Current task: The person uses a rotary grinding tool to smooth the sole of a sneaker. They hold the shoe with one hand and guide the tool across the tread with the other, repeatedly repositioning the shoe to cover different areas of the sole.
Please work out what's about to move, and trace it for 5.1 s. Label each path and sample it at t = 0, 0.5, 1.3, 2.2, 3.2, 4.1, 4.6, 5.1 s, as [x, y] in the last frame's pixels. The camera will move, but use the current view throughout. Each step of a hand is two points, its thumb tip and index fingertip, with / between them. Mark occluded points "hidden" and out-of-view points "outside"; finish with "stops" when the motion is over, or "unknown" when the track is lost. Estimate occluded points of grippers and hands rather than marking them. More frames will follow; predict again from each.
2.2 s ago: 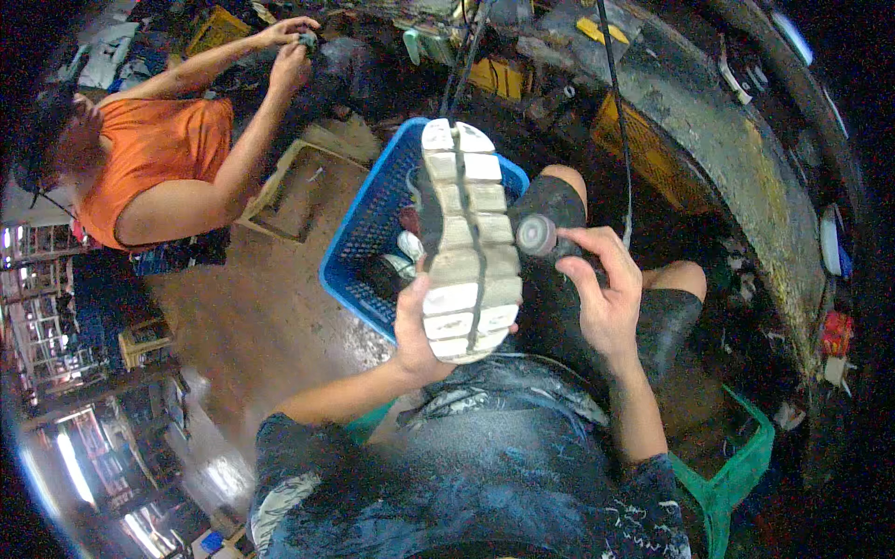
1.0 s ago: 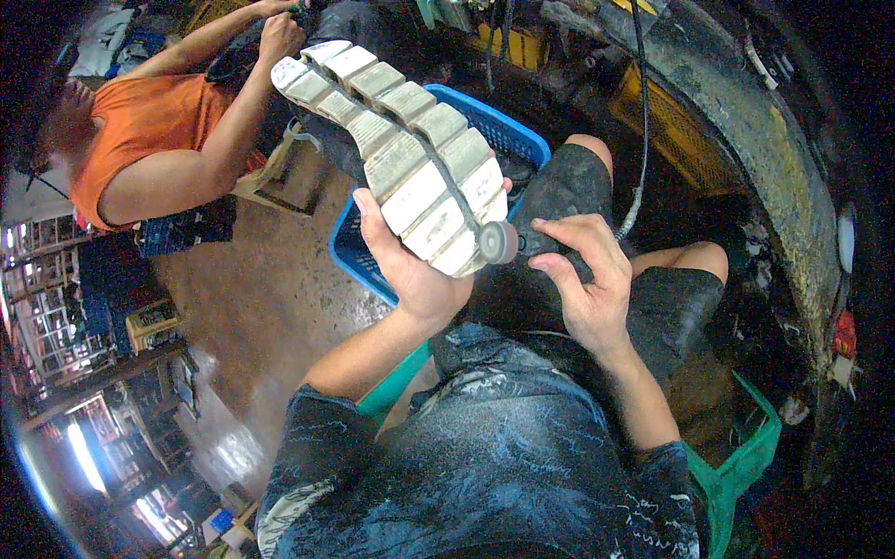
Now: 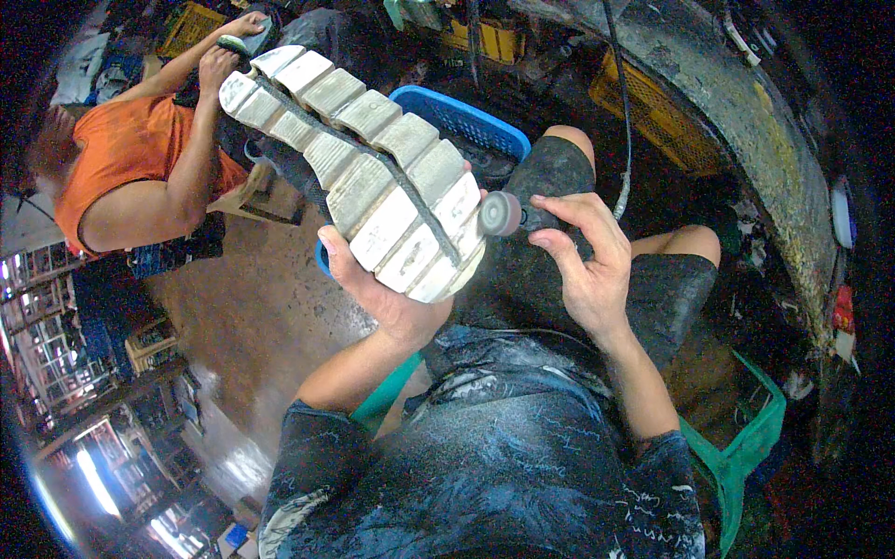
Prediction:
rotary grinding tool: [531, 219] [522, 228] [522, 223] [517, 235] [501, 240] [501, 243] stops
left hand: [298, 239]/[400, 147] [303, 236]/[413, 151] [296, 241]/[396, 152] [314, 229]/[404, 154] [295, 218]/[385, 153] [317, 204]/[406, 157] [323, 199]/[413, 157] [314, 199]/[406, 153]
right hand: [533, 236]/[539, 205] [524, 248]/[531, 216] [525, 243]/[531, 212] [520, 255]/[528, 223] [505, 258]/[513, 222] [504, 265]/[510, 227] stops

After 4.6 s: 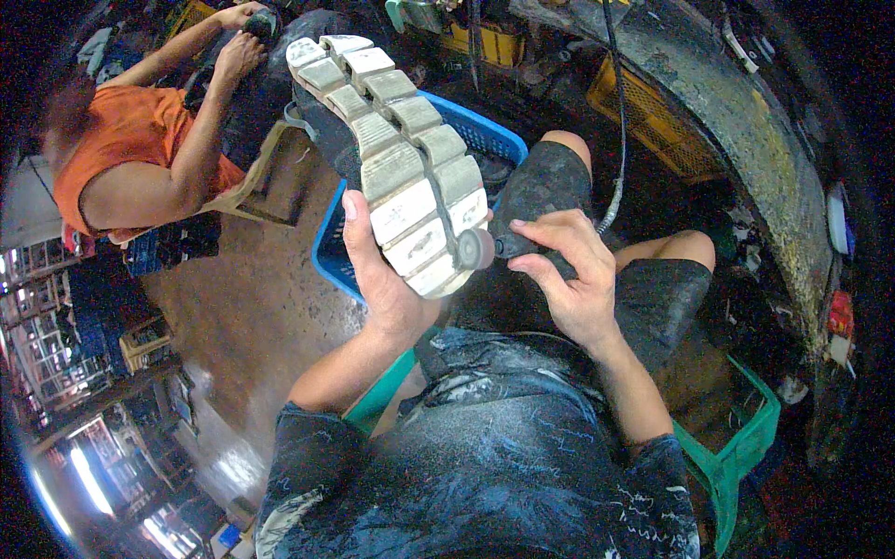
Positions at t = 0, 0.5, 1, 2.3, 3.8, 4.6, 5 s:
dark sneaker with white sole: [396, 162] [396, 160] [401, 160] [432, 165] [460, 184] [460, 183] [483, 237]
rotary grinding tool: [506, 247] [505, 250] [508, 247] [521, 247] [513, 256] [510, 260] [591, 228]
left hand: [340, 197]/[428, 160] [331, 198]/[422, 155] [336, 190]/[426, 154] [377, 144]/[453, 146] [409, 153]/[484, 162] [411, 151]/[485, 159] [448, 180]/[507, 210]
right hand: [513, 263]/[520, 228] [511, 267]/[517, 229] [513, 268]/[518, 230] [523, 265]/[529, 233] [520, 273]/[522, 239] [519, 273]/[523, 240] [581, 249]/[587, 217]

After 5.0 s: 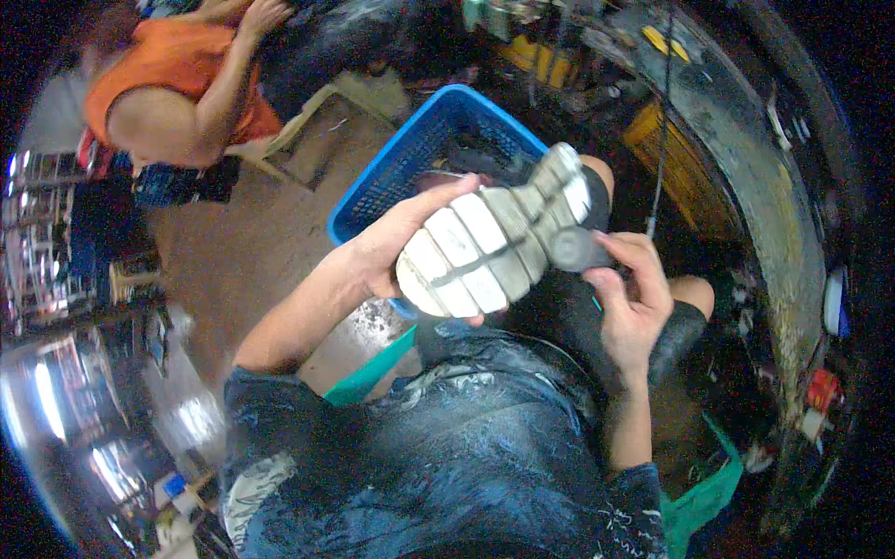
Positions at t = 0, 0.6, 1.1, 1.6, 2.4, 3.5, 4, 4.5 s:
dark sneaker with white sole: [489, 240] [480, 273] [482, 232] [482, 211] [494, 216] [501, 214] stops
rotary grinding tool: [594, 254] [572, 237] [580, 223] [551, 232] [546, 216] [547, 233] stops
left hand: [468, 179]/[517, 221] [414, 221]/[466, 210] [445, 298]/[461, 160] [460, 282]/[513, 144] [477, 291]/[537, 154] stops
right hand: [580, 272]/[593, 243] [566, 254]/[568, 231] [574, 244]/[578, 220] [545, 251]/[556, 220] [550, 239]/[556, 204] [553, 255]/[559, 218] [552, 254]/[560, 216] [550, 257]/[562, 224]

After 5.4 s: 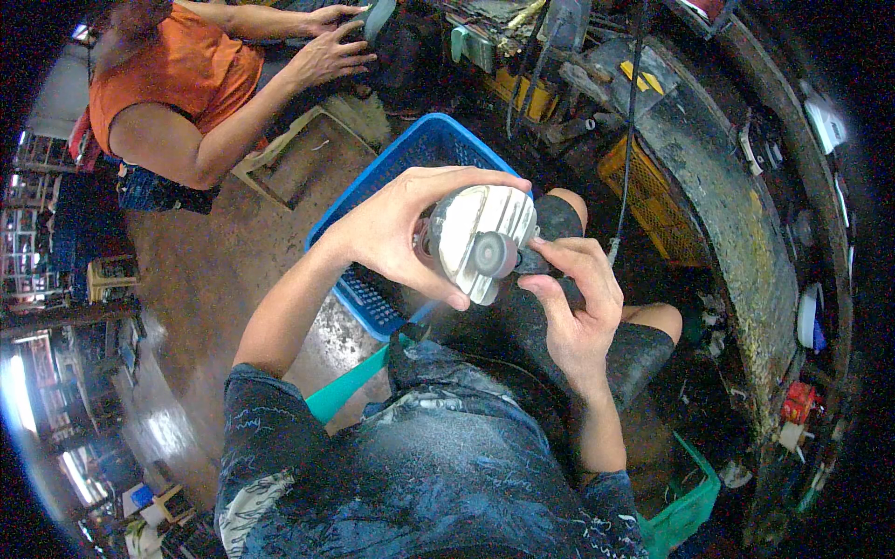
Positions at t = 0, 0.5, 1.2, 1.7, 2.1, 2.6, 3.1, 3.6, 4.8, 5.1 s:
rotary grinding tool: [523, 260] [517, 265] [511, 280] [512, 277] [521, 261] [524, 254] [518, 261] [513, 272] [519, 257] [520, 257]

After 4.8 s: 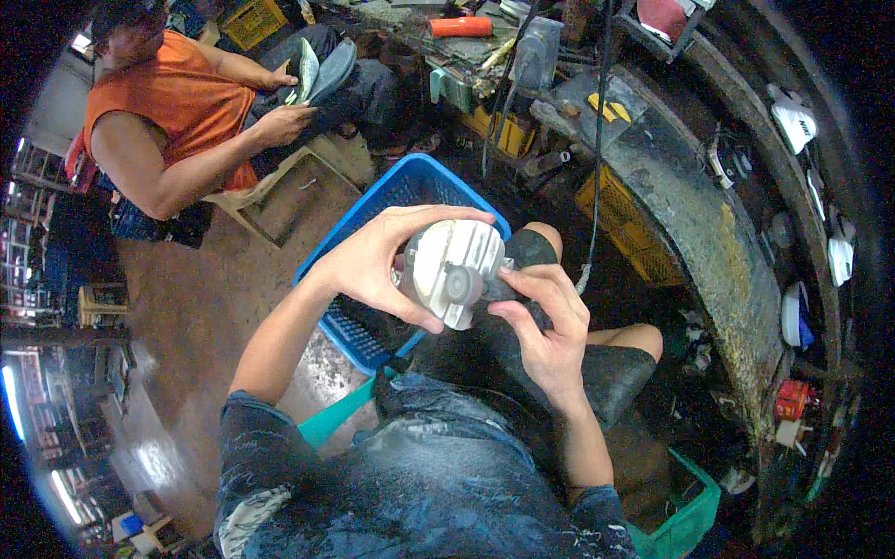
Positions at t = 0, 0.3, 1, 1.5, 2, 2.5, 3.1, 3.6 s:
rotary grinding tool: [492, 289] [494, 289] [487, 304] [506, 299] [537, 289] [505, 280] [506, 273] [495, 289]
left hand: [435, 332]/[487, 216] [436, 332]/[488, 216] [435, 337]/[487, 215] [433, 334]/[480, 211] [424, 319]/[455, 192] [438, 333]/[483, 235] stops
right hand: [494, 308]/[503, 279] [497, 307]/[504, 279] [493, 318]/[500, 288] [506, 317]/[517, 289] [528, 306]/[538, 279] [507, 297]/[514, 272] [502, 289]/[511, 263] [492, 305]/[499, 278]

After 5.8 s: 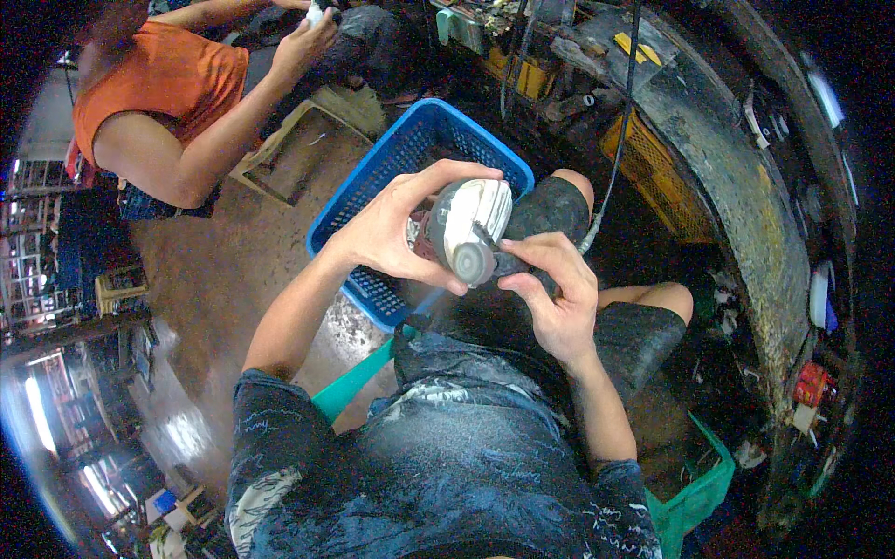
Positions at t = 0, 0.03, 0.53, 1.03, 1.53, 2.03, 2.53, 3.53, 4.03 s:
dark sneaker with white sole: [466, 226] [466, 226] [466, 225] [468, 223] [470, 224] [472, 227] [459, 245] [460, 242] [480, 279]
rotary grinding tool: [505, 264] [505, 264] [506, 262] [513, 262] [511, 264] [512, 262] [551, 265] [555, 250] [556, 263]
left hand: [461, 293]/[495, 172] [461, 293]/[495, 172] [463, 292]/[496, 170] [463, 292]/[498, 170] [467, 292]/[504, 170] [468, 293]/[507, 172] [445, 290]/[502, 193] [448, 210]/[497, 191] [468, 230]/[522, 226]
right hand: [505, 276]/[510, 245] [506, 276]/[510, 246] [509, 277]/[508, 246] [510, 276]/[518, 246] [509, 279]/[519, 246] [512, 279]/[521, 247] [544, 281]/[553, 254] [547, 265]/[560, 240] [555, 278]/[568, 253]

